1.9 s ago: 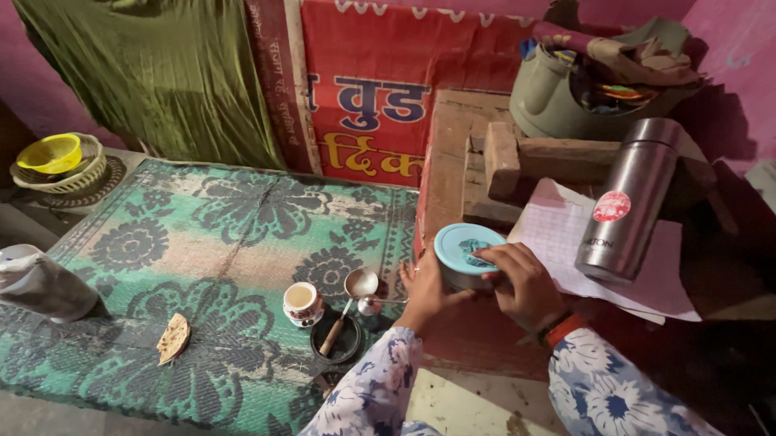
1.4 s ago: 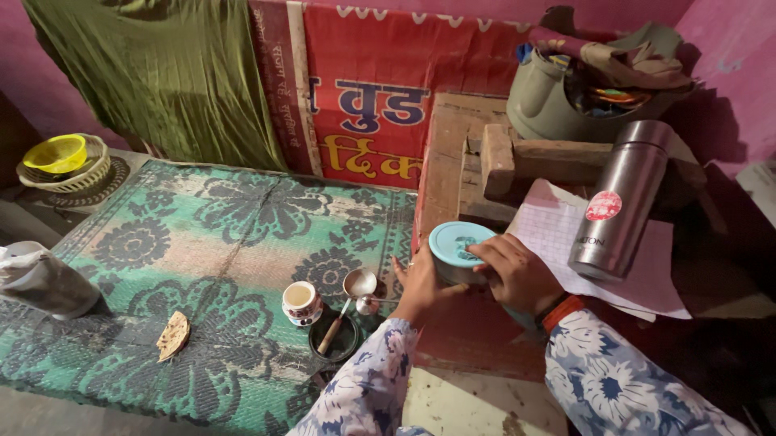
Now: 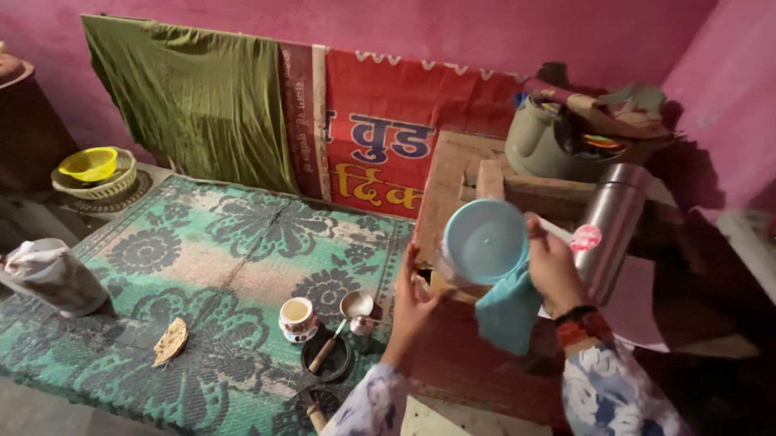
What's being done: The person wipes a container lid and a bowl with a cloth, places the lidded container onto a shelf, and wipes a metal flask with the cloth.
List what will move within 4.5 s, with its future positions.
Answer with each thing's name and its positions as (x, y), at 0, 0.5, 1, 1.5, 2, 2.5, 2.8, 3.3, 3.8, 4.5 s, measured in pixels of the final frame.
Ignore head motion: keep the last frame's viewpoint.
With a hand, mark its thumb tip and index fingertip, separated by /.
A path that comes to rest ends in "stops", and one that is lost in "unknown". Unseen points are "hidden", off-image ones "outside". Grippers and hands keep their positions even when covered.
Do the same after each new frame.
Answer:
light blue round lid: (486, 241) (370, 294) (275, 310) (257, 298) (270, 318) (273, 317) (269, 307) (278, 306) (266, 317) (280, 333)
teal wiping cloth: (508, 310) (431, 271) (284, 292) (214, 305) (244, 318) (254, 308) (235, 331) (232, 323) (277, 302) (254, 328)
left hand: (456, 287)/(411, 245) (319, 286)/(361, 272) (231, 293)/(267, 273) (214, 293)/(258, 290) (235, 303)/(272, 296) (243, 305)/(275, 293) (230, 307)/(268, 294) (237, 295)/(273, 288) (228, 301)/(261, 282) (252, 308)/(282, 302)
right hand: (536, 218)/(529, 223) (445, 239)/(444, 237) (319, 308)/(327, 282) (214, 328)/(215, 300) (254, 325)/(237, 308) (268, 311)/(252, 298) (246, 345)/(238, 337) (243, 341)/(234, 319) (272, 304)/(282, 292) (245, 329)/(253, 318)

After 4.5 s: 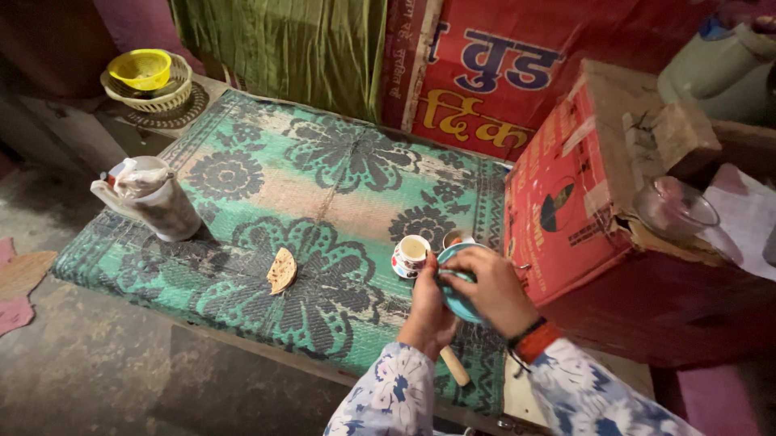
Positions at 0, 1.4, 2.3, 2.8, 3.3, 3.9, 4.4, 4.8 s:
light blue round lid: (466, 283) (457, 258) (481, 267) (470, 256) (462, 260) (467, 259) (481, 262) (478, 253)
teal wiping cloth: (455, 277) (467, 286) (453, 261) (447, 280) (461, 293) (487, 289) (531, 258) (526, 255)
left hand: (431, 254)/(465, 250) (412, 234)/(440, 217) (433, 246)/(456, 227) (421, 249)/(444, 231) (412, 244)/(438, 224) (424, 242)/(444, 222) (434, 239)/(465, 245) (441, 241)/(470, 241)
right hand: (446, 278)/(449, 266) (488, 297)/(472, 279) (458, 263)/(453, 246) (451, 283)/(448, 267) (464, 299)/(469, 288) (480, 292)/(488, 278) (519, 262)/(514, 246) (516, 267)/(522, 245)

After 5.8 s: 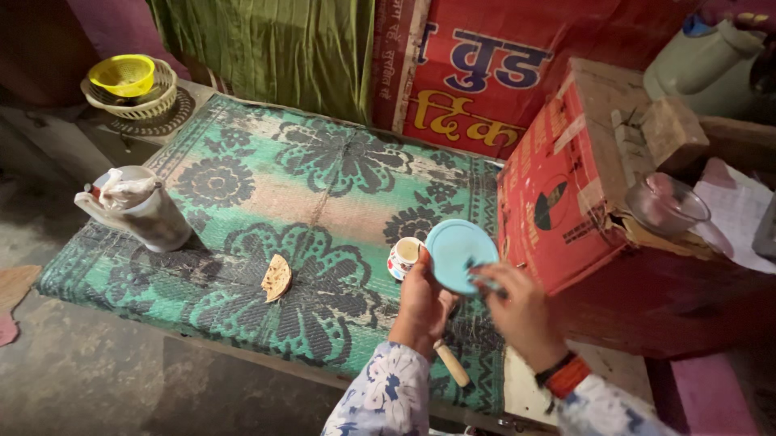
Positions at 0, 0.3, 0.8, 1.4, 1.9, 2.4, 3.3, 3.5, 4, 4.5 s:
light blue round lid: (461, 256) (481, 267) (471, 267) (473, 269) (478, 276) (479, 273) (483, 277) (494, 284) stops
teal wiping cloth: (481, 276) (486, 235) (460, 262) (461, 267) (466, 255) (460, 276) (477, 256) (499, 251) (484, 257) (495, 254)
left hand: (422, 255)/(448, 247) (443, 258)/(468, 251) (442, 253)/(469, 252) (444, 253)/(467, 244) (448, 259)/(471, 255) (445, 259)/(464, 251) (455, 262)/(473, 253) stops
right hand: (485, 278)/(482, 264) (478, 242)/(477, 230) (479, 267)/(469, 249) (480, 276)/(468, 255) (482, 274)/(472, 253) (466, 287)/(461, 268) (482, 260)/(482, 243) (486, 258)/(484, 245) (484, 259)/(486, 248) (491, 259)/(486, 242)

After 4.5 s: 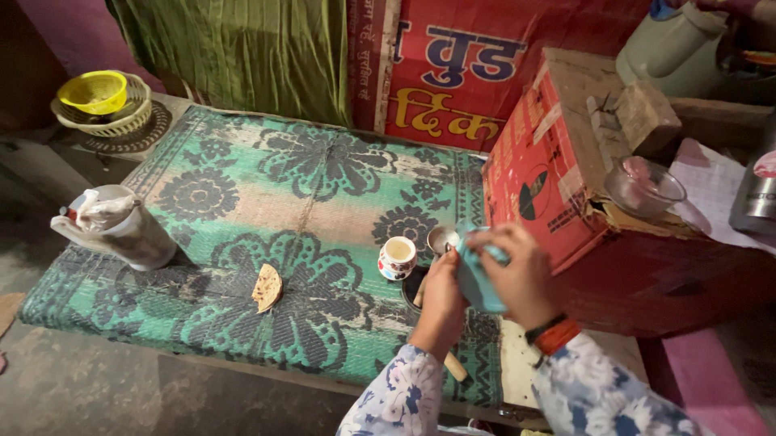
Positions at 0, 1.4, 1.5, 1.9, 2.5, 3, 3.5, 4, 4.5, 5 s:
light blue round lid: (483, 274) (492, 271) (485, 254) (500, 280) (489, 280) (493, 277) (498, 267) (496, 265) (503, 266) (486, 273)
teal wiping cloth: (480, 247) (489, 236) (479, 255) (521, 253) (481, 303) (480, 302) (484, 292) (478, 291) (475, 281) (461, 255)
left hand: (448, 255)/(463, 249) (462, 250)/(479, 248) (456, 244)/(476, 247) (465, 261)/(488, 258) (452, 271)/(482, 265) (451, 275)/(480, 268) (452, 266)/(479, 257) (449, 262)/(477, 256) (453, 268)/(485, 269) (447, 262)/(474, 253)
right hand: (477, 252)/(471, 236) (515, 256)/(509, 236) (491, 294)/(486, 268) (532, 282)/(534, 264) (507, 327)/(500, 311) (509, 323)/(500, 310) (515, 312)/(503, 297) (503, 305)/(495, 292) (492, 294)/(487, 278) (479, 277)/(477, 259)

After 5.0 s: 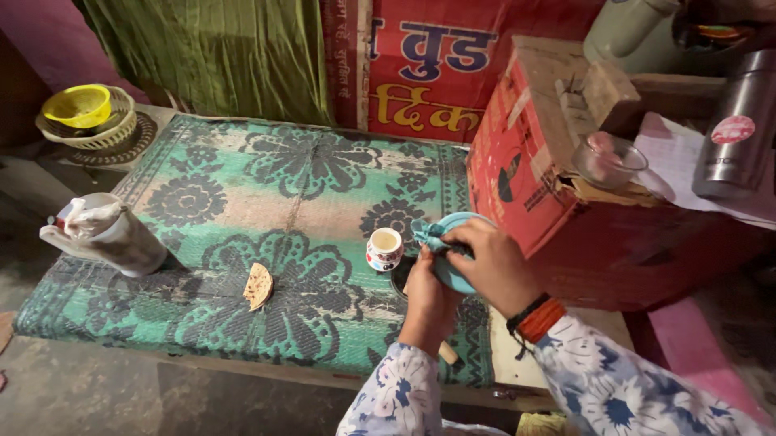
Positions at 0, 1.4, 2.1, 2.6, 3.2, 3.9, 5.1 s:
light blue round lid: (462, 252) (449, 240) (463, 274) (466, 265) (455, 243) (509, 200) (721, 190)
teal wiping cloth: (434, 235) (461, 265) (445, 229) (455, 225) (475, 235) (501, 182) (727, 219)
left hand: (424, 244)/(449, 233) (406, 236)/(465, 238) (425, 243)/(454, 233) (424, 237)/(460, 220) (418, 225)/(459, 211) (477, 183)/(520, 184) (629, 193)/(593, 151)
right hand: (451, 255)/(450, 237) (454, 292)/(458, 263) (460, 241)/(453, 231) (466, 235)/(466, 225) (482, 250)/(475, 247) (517, 206)/(514, 191) (723, 231)/(733, 212)

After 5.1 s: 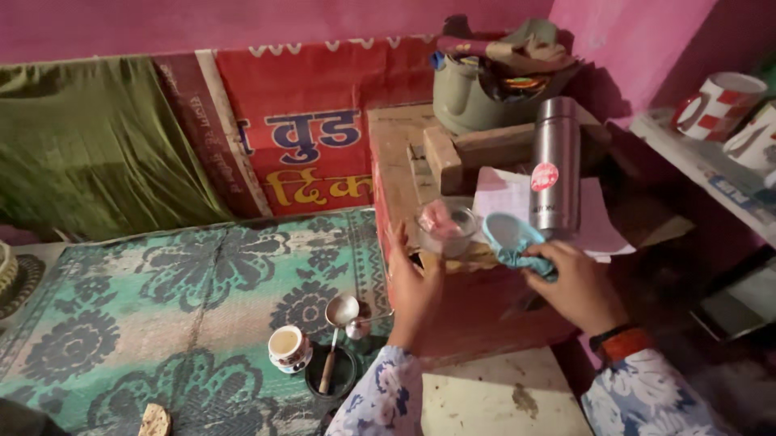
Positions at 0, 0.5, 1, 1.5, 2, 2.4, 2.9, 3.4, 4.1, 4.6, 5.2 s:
light blue round lid: (512, 235) (502, 245) (487, 238) (499, 242) stops
teal wiping cloth: (527, 260) (513, 256) (488, 229) (452, 225) (518, 216) (522, 235) (498, 227) (318, 281) (261, 315) (248, 315) (190, 375)
clear bowl container: (446, 228) (442, 226) (428, 230) (430, 232) (429, 233) (427, 233) (415, 247) (315, 319) (284, 347) (279, 338) (267, 334)
small pink plastic packet: (439, 222) (439, 222) (439, 222) (426, 227) (479, 209) (494, 237) (480, 233) stops
left hand: (441, 254)/(398, 221) (438, 252)/(422, 212) (429, 256)/(417, 235) (432, 265)/(431, 250) (435, 270)/(435, 255) (430, 267)/(430, 256) (416, 262)/(417, 250) (286, 317)/(300, 308) (250, 338)/(262, 330) (235, 345)/(243, 334) (229, 348)/(229, 344)
right hand: (527, 273)/(531, 253) (504, 267)/(514, 249) (497, 219)/(486, 213) (439, 239)/(455, 221) (499, 215)/(509, 224) (515, 241)/(527, 233) (501, 225)/(497, 217) (336, 274)/(329, 281) (283, 326)/(271, 306) (265, 328)/(249, 300) (223, 391)/(190, 364)

